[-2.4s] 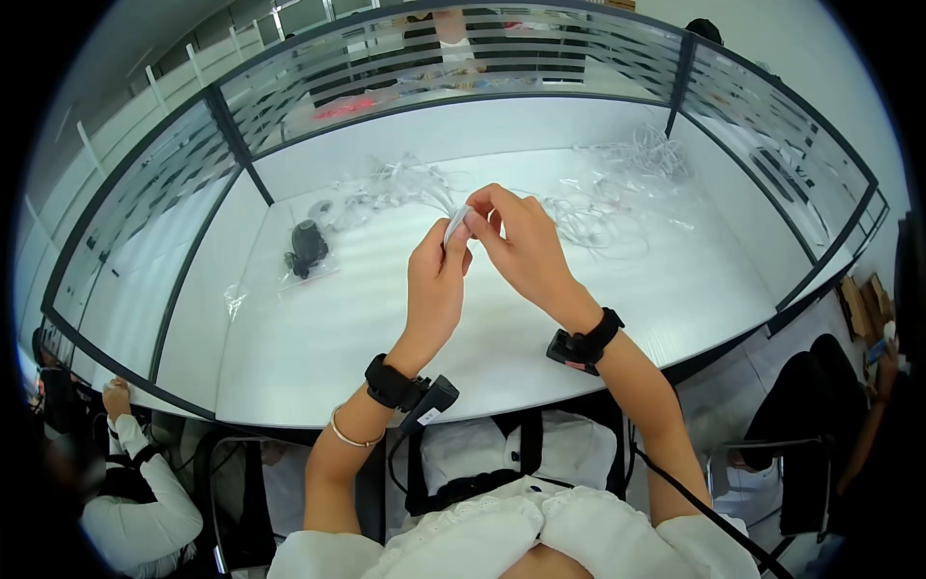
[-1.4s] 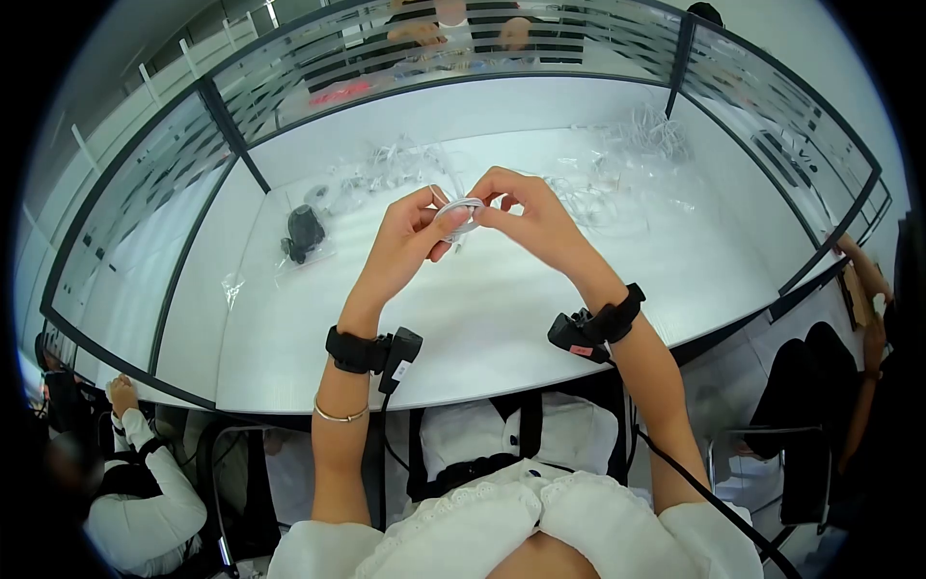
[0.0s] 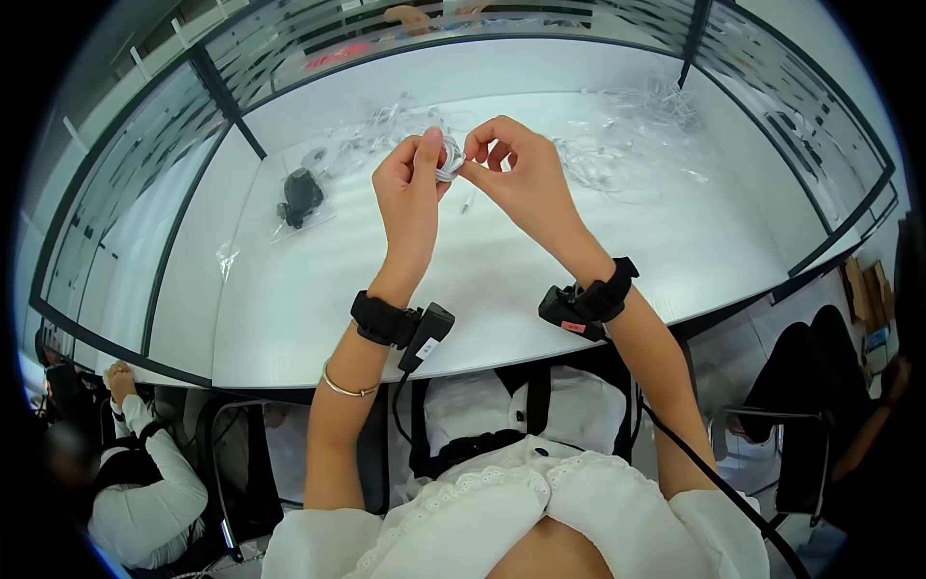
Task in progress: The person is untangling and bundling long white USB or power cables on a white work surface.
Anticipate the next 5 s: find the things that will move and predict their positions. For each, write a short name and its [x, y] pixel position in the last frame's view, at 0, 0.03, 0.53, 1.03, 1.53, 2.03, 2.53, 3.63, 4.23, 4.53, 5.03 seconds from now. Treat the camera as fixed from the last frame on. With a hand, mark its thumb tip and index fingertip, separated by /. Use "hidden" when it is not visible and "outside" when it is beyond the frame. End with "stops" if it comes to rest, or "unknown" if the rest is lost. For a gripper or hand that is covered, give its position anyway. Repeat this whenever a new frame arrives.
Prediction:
white coiled cable: [450, 158] [449, 159] [452, 162] [444, 157] [448, 175] [463, 167] [448, 180] [522, 195] [522, 245] [541, 265] [352, 155]
left hand: [434, 129]/[449, 163] [432, 131]/[446, 162] [436, 136]/[444, 165] [419, 122]/[434, 160] [427, 133]/[434, 171] [432, 140]/[438, 175] [438, 144]/[448, 174] [503, 231]/[494, 253] [508, 259]/[461, 288] [514, 279]/[461, 304] [365, 131]/[377, 156]
right hand: [461, 169]/[475, 159] [461, 169]/[471, 160] [457, 153]/[453, 161] [459, 175]/[447, 173] [439, 199]/[465, 197] [487, 140]/[496, 145] [455, 150]/[471, 153] [534, 130]/[561, 159] [554, 189]/[594, 222] [580, 221]/[622, 253] [518, 212]/[527, 218]

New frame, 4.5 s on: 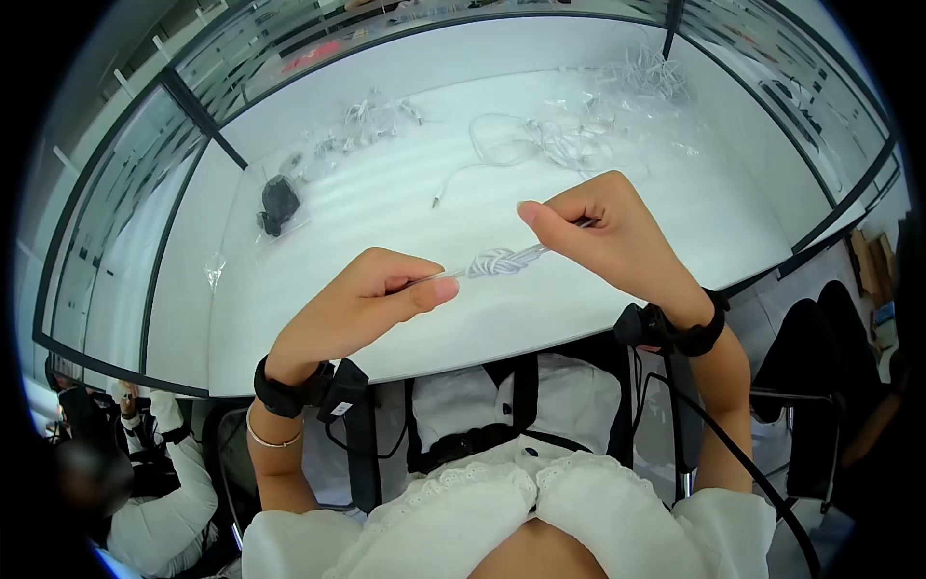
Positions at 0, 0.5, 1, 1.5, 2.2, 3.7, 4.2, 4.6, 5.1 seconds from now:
white coiled cable: [496, 262] [292, 169] stops
white earphone cable: [567, 146] [567, 146] [567, 146] [553, 135] [441, 134] [396, 139] [425, 161] [438, 171] [425, 170]
white earphone cable: [506, 145] [506, 145] [506, 145] [506, 145] [457, 158] [451, 148] [437, 189] [447, 194] [446, 190]
left hand: [456, 283]/[405, 311] [297, 146]/[315, 168] [313, 117]/[310, 110] [403, 159]/[413, 164] [394, 165]/[398, 141] [318, 164]/[310, 139] [404, 169]/[404, 149] [431, 167]/[445, 176] [423, 168]/[417, 169]
right hand: [529, 213]/[584, 244] [463, 207]/[481, 211] [496, 285]/[509, 268] [554, 150]/[548, 126] [523, 75]/[514, 73] [485, 120]/[486, 118] [455, 141]/[456, 141] [462, 150]/[453, 142] [447, 161]/[448, 149]

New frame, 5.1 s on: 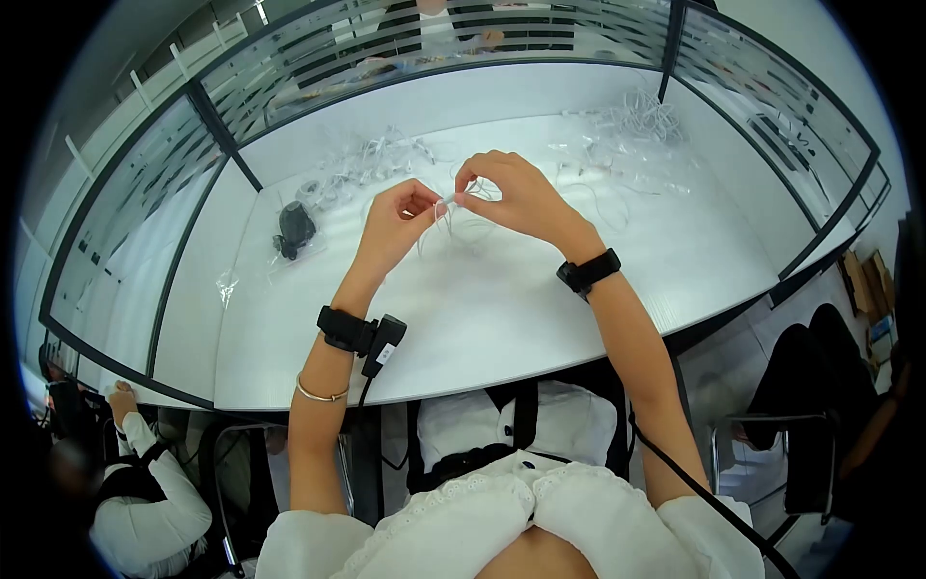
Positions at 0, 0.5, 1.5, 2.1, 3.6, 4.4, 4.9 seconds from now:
white earphone cable: [449, 207] [408, 167] [489, 112] [521, 118] [378, 116] [335, 14] [405, 48]
white earphone cable: [466, 226] [443, 202] [484, 202] [489, 216] stops
left hand: [442, 206]/[437, 206] [373, 145]/[370, 147] [471, 90]/[457, 89] [416, 111]/[404, 111] [211, 91]/[203, 111] [275, 28]/[277, 64] unknown
right hand: [466, 200]/[466, 189] [491, 182]/[490, 171] [521, 128]/[509, 131] [651, 69]/[637, 82] [670, 173]/[676, 172] [470, 94]/[477, 137] unknown

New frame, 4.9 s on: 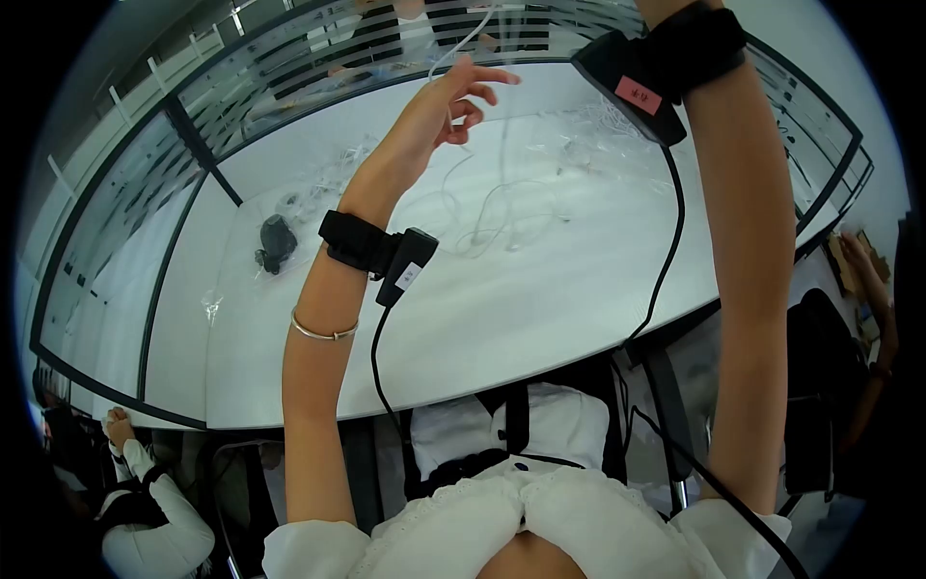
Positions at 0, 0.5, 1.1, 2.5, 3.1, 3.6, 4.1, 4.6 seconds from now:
white earphone cable: [382, 58] [448, 96] [422, 91] [418, 120] [431, 98] [413, 82] [345, 100] [401, 96]
white earphone cable: [475, 224] [475, 224] [475, 224] [475, 224] [470, 226] [476, 219] [468, 224] [454, 236]

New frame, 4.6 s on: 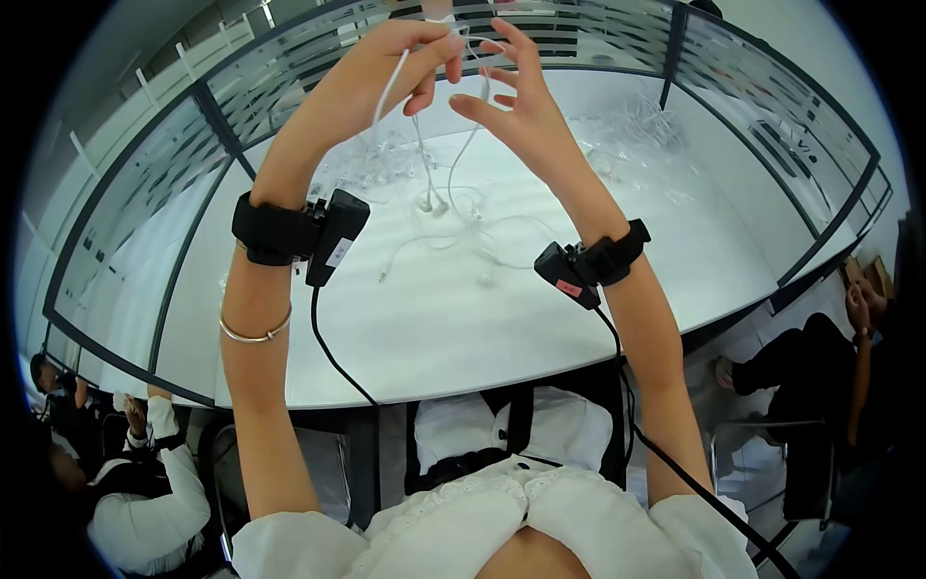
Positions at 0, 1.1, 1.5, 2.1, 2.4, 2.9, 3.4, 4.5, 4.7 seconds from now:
white earphone cable: [427, 101] [333, 106] [339, 122] [331, 144] [332, 127] [340, 142] [282, 188] [384, 207] [396, 228]
left hand: [462, 47]/[447, 82] [300, 32]/[298, 65] outside/[308, 10] [296, 8]/[313, 33] [256, 29]/[272, 39] [281, 41]/[282, 55] [245, 111]/[248, 122] [306, 188]/[310, 199] [314, 220]/[328, 238]
right hand: [453, 106]/[495, 30] [574, 63]/[518, 50] [453, 115]/[422, 115] [432, 113]/[450, 156] [457, 176]/[472, 206] [423, 257]/[417, 227] [438, 251]/[479, 280] [587, 166]/[606, 202] [619, 141]/[635, 175]

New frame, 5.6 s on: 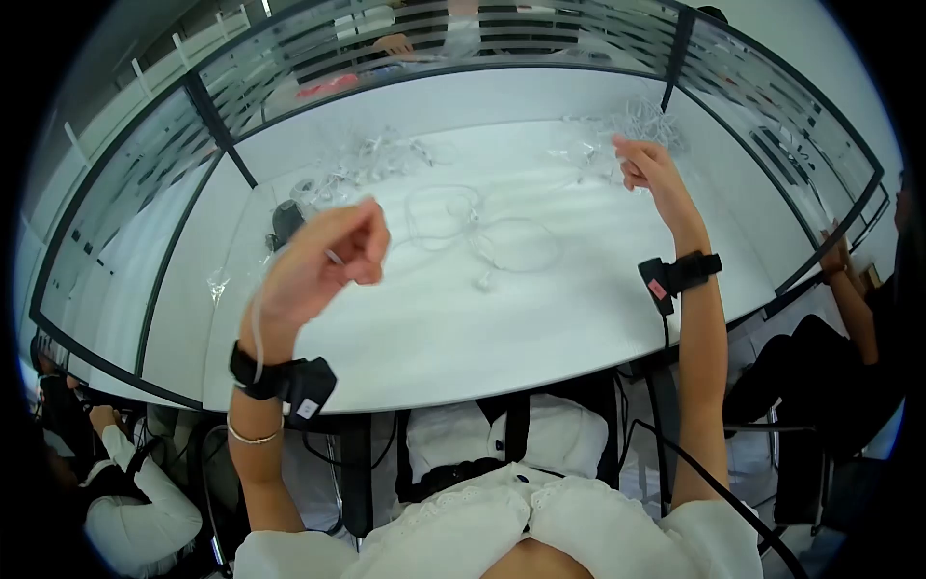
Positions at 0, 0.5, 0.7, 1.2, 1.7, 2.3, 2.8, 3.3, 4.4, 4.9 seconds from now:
white earphone cable: [412, 236] [513, 264] [487, 248] [460, 240] [414, 256] [405, 282] [461, 236] [481, 198] [493, 164] [476, 156]
left hand: [359, 194]/[359, 254] [499, 250]/[478, 293] [474, 256]/[459, 282] [449, 245]/[430, 256] [441, 243]/[439, 230] [440, 242]/[426, 243] [444, 240]/[430, 241] [438, 238]/[423, 249] [469, 122]/[462, 130] outside
right hand: [617, 141]/[636, 171] [648, 98]/[636, 99] [656, 127]/[641, 126] [597, 205]/[590, 212] [422, 284]/[391, 252] [404, 310]/[401, 304] [499, 245]/[493, 255] [573, 168]/[583, 207] [620, 166]/[627, 194] outside

